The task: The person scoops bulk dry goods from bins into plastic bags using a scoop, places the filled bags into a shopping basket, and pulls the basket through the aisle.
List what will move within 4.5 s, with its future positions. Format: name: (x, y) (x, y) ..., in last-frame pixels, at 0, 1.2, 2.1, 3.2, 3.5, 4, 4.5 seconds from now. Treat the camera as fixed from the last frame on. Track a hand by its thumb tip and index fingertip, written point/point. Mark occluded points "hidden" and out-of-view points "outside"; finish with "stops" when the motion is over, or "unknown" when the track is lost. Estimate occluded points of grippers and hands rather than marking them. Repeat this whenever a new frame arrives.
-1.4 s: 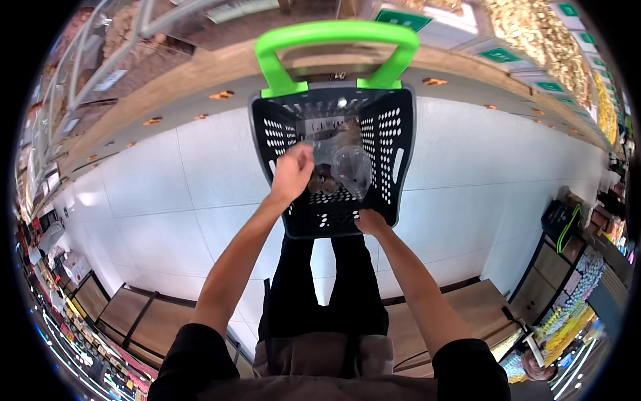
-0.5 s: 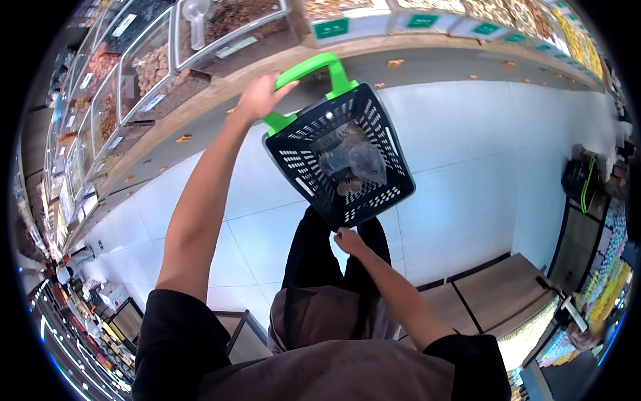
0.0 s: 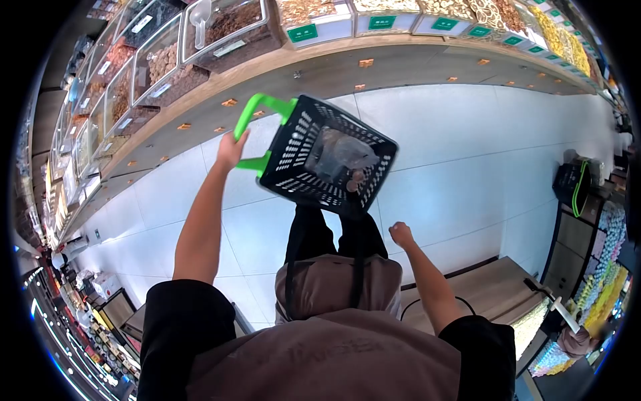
black shopping basket with green handle: (327, 157) (215, 209) (162, 203) (118, 202) (114, 210) (105, 216) (98, 220)
left hand: (248, 131)/(241, 142) (250, 273)/(241, 270) (200, 222)/(198, 224) (135, 206)/(138, 209) (130, 210)/(133, 212) (117, 215)/(120, 217) (108, 223)/(110, 225)
right hand: (391, 226)/(393, 230) (265, 258)/(260, 248) (192, 210)/(193, 206) (128, 196)/(130, 194) (121, 199)/(122, 197) (110, 206)/(111, 204) (103, 214)/(105, 213)

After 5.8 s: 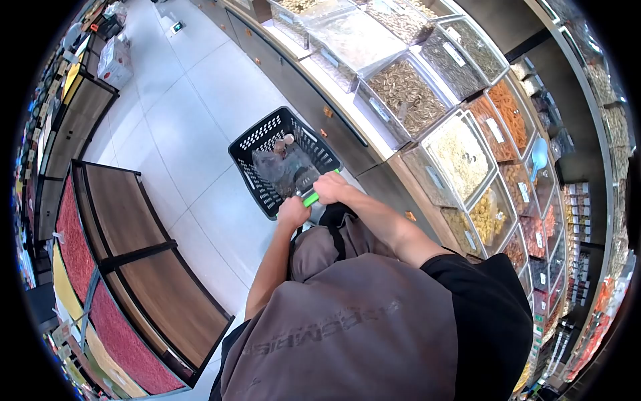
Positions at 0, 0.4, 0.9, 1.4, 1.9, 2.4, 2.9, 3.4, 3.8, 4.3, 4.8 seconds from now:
black shopping basket with green handle: (284, 162) (278, 148) (266, 129) (256, 115) (245, 101) (242, 100) (242, 102) (243, 101) (242, 104) (241, 101) (240, 99)
left hand: (308, 207)/(300, 206) (288, 187)/(284, 187) (271, 155)/(266, 155) (257, 126)/(253, 128) (244, 105)/(239, 109) (246, 100)/(243, 104) (249, 101)/(245, 105) (250, 105)/(246, 107) (254, 104)/(249, 107) (269, 90)/(264, 85) (283, 80)/(280, 66)
right hand: (325, 196)/(326, 193) (305, 178)/(308, 175) (286, 143)/(288, 142) (270, 117)/(272, 114) (252, 92)/(252, 89) (250, 92)/(252, 85) (251, 93)/(253, 88) (260, 90)/(259, 87) (307, 111)/(310, 100) (322, 142)/(324, 148) (328, 152)/(329, 159)

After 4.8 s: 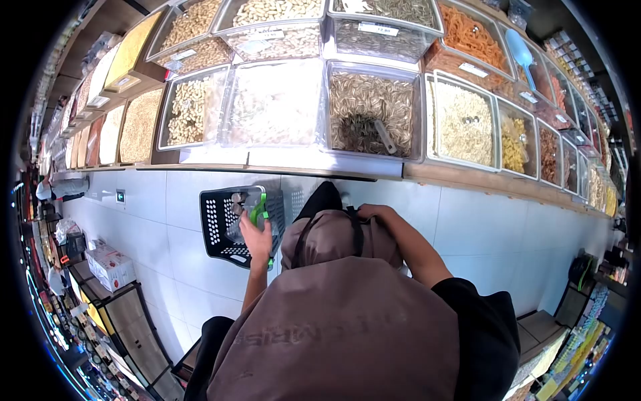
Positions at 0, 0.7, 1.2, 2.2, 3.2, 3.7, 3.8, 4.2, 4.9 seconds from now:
clear plastic bin lid with knob: (465, 123) (465, 123) (465, 123) (462, 123) (424, 114) (372, 105) stops
left hand: (265, 220)/(248, 211) (291, 151)/(285, 114) (290, 139)/(288, 107) (357, 138)/(348, 116) (382, 133)/(368, 105) (344, 133)/(326, 102) (344, 129)/(331, 100) (341, 122)/(333, 96) (342, 121)/(336, 98)
right hand: (352, 218)/(356, 217) (343, 171)/(343, 169) (347, 157)/(346, 156) (473, 118)/(483, 117) (434, 104)/(439, 106) (369, 95)/(377, 95) (372, 97)/(379, 99) stops

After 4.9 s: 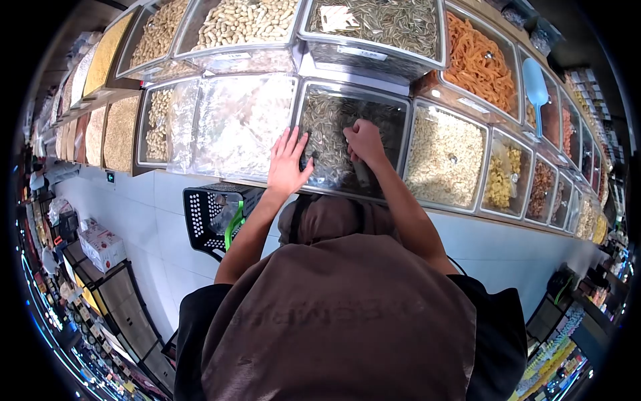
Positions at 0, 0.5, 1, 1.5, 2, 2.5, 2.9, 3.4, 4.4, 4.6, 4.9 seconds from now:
black shopping basket with green handle: (215, 221) (215, 221) (221, 219) (241, 220) (239, 222) (228, 218) (218, 215) (207, 230) (222, 220) (225, 224) (231, 225)
empty clear plastic bag: (237, 125) (237, 125) (237, 125) (237, 125) (237, 125) (237, 125) (229, 128) (219, 244) (238, 136) (226, 135) (232, 119)
left hand: (310, 160)/(306, 134) (275, 226)/(256, 215) (244, 264)/(232, 265) (263, 267)/(266, 266) (260, 278)/(263, 271) (239, 279)/(241, 272) (228, 274)/(229, 269) (223, 282)/(226, 270) (233, 262)/(235, 264) (239, 258)/(239, 259) (245, 256)/(246, 259)
right hand: (347, 131)/(354, 138) (352, 131)/(357, 141) (352, 123)/(358, 140) (264, 248)/(257, 231) (251, 258)/(241, 253) (220, 253)/(210, 242) (245, 185)/(242, 170) (227, 293)/(218, 287) (266, 174)/(257, 173) (226, 177)/(224, 176) (243, 149)/(243, 151)

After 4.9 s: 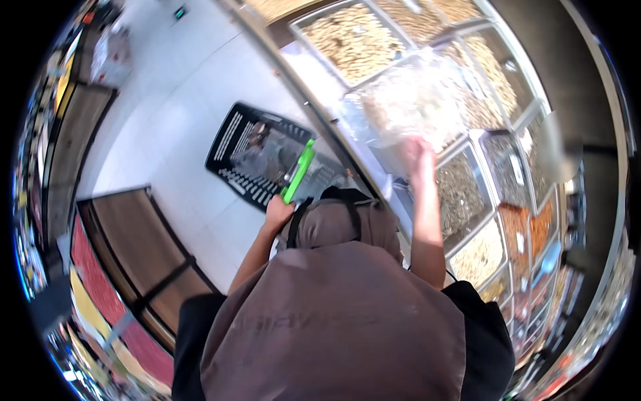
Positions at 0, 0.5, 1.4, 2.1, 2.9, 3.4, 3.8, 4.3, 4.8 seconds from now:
black shopping basket with green handle: (261, 156) (259, 152) (240, 126) (218, 122) (197, 72) (187, 49) (176, 38) (167, 28) (168, 10)
empty clear plastic bag: (409, 103) (408, 108) (263, 116) (230, 134) (198, 99) (186, 71) (179, 55) (170, 43) (166, 27)
left hand: (292, 202)/(285, 204) (290, 204)/(286, 206) (241, 147)/(266, 140) (230, 163)/(233, 172) (185, 108)/(188, 119) (174, 81)/(176, 91) (167, 61)/(168, 71) (159, 49)/(160, 57) (156, 30)/(157, 37)
right hand: (419, 138)/(413, 137) (434, 123)/(427, 122) (304, 120)/(285, 115) (254, 158)/(255, 140) (217, 101)/(221, 93) (205, 67)/(209, 63) (195, 50)/(198, 42) (175, 43)/(178, 41) (171, 22)/(173, 23)

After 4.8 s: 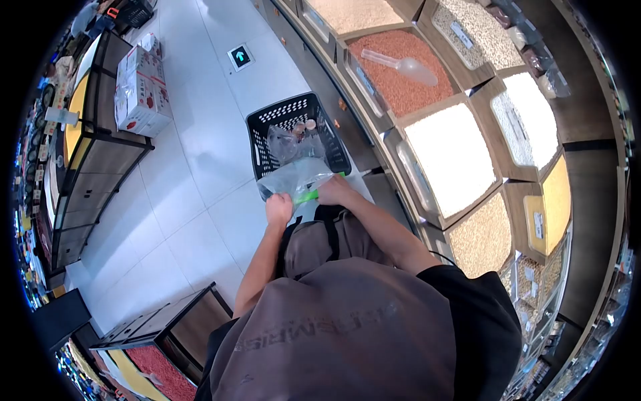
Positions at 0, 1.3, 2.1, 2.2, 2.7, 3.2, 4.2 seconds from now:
black shopping basket with green handle: (297, 144) (240, 30) outside outside outside outside outside
empty clear plastic bag: (296, 179) (248, 53) (228, 15) (224, 11) outside outside outside
left hand: (285, 190)/(283, 199) (241, 66)/(238, 75) (221, 23)/(219, 32) (217, 20)/(216, 28) (210, 2)/(209, 9) outside/(214, 1) outside
right hand: (320, 194)/(318, 189) (265, 54)/(268, 55) (242, 13)/(247, 13) (235, 7)/(240, 7) outside outside outside

